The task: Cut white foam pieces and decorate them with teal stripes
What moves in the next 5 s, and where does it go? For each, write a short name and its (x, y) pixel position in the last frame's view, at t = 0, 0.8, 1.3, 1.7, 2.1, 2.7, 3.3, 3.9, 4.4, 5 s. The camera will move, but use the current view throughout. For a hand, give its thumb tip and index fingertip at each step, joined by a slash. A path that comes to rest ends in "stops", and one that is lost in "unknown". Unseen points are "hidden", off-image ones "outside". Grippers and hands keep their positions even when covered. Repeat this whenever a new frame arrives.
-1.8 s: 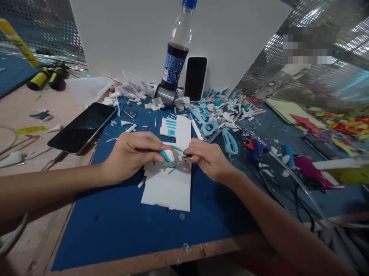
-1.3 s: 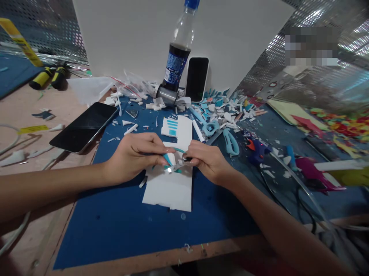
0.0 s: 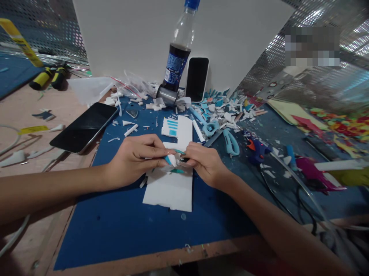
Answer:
green craft knife: (183, 161) (183, 159) (184, 159) (183, 160) (184, 160) (185, 158) (188, 159) (191, 158) (188, 156) (187, 158)
left hand: (169, 161)/(181, 149) (167, 156)/(176, 150) (166, 155)/(180, 151) (165, 156)/(179, 153) (168, 157)/(179, 154) (167, 155)/(181, 153) (167, 156)/(185, 153) (169, 157)/(186, 148) (167, 155)/(178, 149) (167, 155)/(173, 157)
right hand: (187, 160)/(188, 167) (189, 158)/(185, 163) (190, 158)/(187, 162) (188, 160)/(183, 163) (189, 160)/(183, 161) (189, 159)/(184, 161) (193, 159)/(184, 160) (194, 159)/(186, 160) stops

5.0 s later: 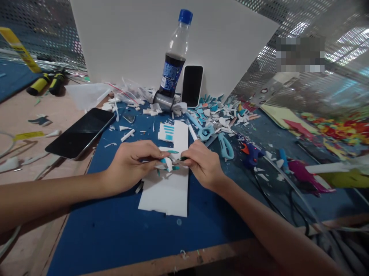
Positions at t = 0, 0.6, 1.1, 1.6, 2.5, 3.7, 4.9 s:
small teal and white foam piece: (167, 163) (170, 168) (164, 156) (159, 150) (157, 166) (160, 167) (156, 166)
green craft knife: (180, 163) (181, 159) (198, 137) (201, 155) (191, 143) (187, 152) (187, 152)
white marker with blue end: (193, 133) (193, 133) (193, 133) (193, 133) (193, 133) (194, 131) (199, 122)
left hand: (162, 160)/(168, 162) (167, 165)/(167, 171) (168, 161)/(170, 151) (166, 159)/(167, 147) (164, 181)/(153, 167) (171, 182)/(155, 163) (158, 166)/(152, 157)
right hand: (185, 161)/(182, 163) (183, 159)/(180, 162) (202, 132)/(195, 144) (199, 130)/(192, 139) (187, 141)/(192, 146) (198, 137)/(200, 134) (204, 129)/(199, 122)

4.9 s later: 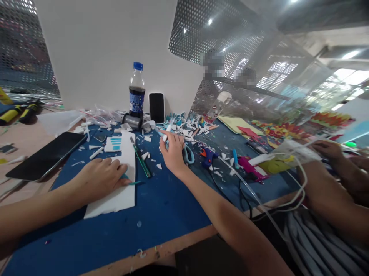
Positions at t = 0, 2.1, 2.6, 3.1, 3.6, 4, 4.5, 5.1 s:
small teal and white foam piece: (125, 176) hidden (151, 181) (162, 177) stops
white marker with blue end: (161, 134) (193, 172) (193, 165) (192, 159) (183, 163) stops
right hand: (162, 139)/(160, 134) (180, 158)/(177, 176) (180, 153)/(177, 170) (183, 150)/(176, 161) (167, 160)/(175, 168) stops

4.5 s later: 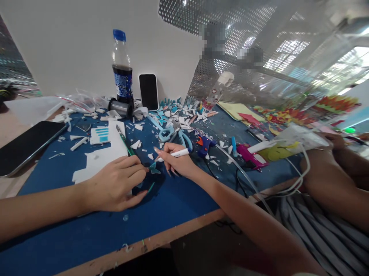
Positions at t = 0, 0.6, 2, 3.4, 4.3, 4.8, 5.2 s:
right hand: (157, 151)/(167, 159) (158, 150)/(168, 159) (157, 154)/(169, 163) (156, 154)/(166, 161) (159, 156)/(173, 164) (158, 157)/(171, 167) (158, 160)/(171, 167)

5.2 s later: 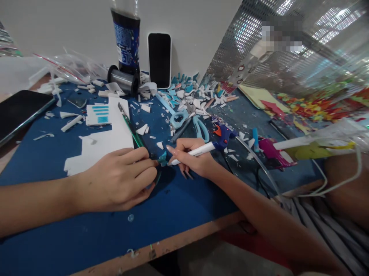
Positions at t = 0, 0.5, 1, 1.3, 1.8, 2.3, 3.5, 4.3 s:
green craft knife: (133, 131) (133, 131) (133, 131) (133, 131) (133, 131) (133, 131) (135, 128) (148, 111)
white marker with blue end: (195, 152) (208, 131) (183, 90) (152, 115) (137, 140) (169, 97) (146, 101) (146, 101)
white foam sheet with teal stripes: (104, 143) (104, 143) (104, 143) (104, 143) (104, 143) (104, 143) (123, 166) (125, 188)
left hand: (156, 178)/(145, 182) (154, 177)/(150, 169) (101, 139)/(98, 143) (105, 139)/(104, 144) (81, 152)/(99, 151) (84, 140)/(93, 118) (125, 220)/(137, 151) (109, 208)/(135, 157)
right hand: (170, 152)/(186, 161) (186, 120)/(189, 131) (162, 71)/(169, 84) (143, 75)/(141, 108) (112, 115)/(126, 143) (146, 88)/(151, 91) (137, 134)/(145, 127) (156, 118)/(149, 107)

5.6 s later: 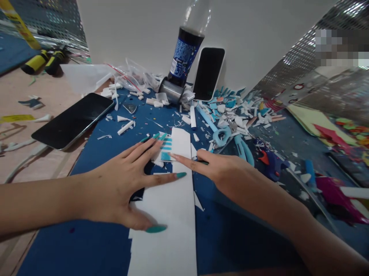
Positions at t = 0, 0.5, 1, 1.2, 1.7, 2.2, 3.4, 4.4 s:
green craft knife: (199, 160) (197, 157) (196, 158) (196, 158) (203, 158) (194, 147) (189, 145) (229, 122)
left hand: (152, 224)/(180, 176) (154, 221)/(180, 173) (154, 223)/(180, 174) (153, 224)/(180, 174) (153, 220)/(180, 174) (154, 225)/(179, 175) (153, 225)/(178, 175) (152, 214)/(178, 173)
right hand: (213, 164)/(174, 153) (219, 163)/(178, 152) (214, 161)/(173, 152) (211, 160)/(171, 152) (226, 163)/(181, 153) (210, 152)/(173, 145) (205, 149)/(168, 142) (224, 127)/(215, 106)

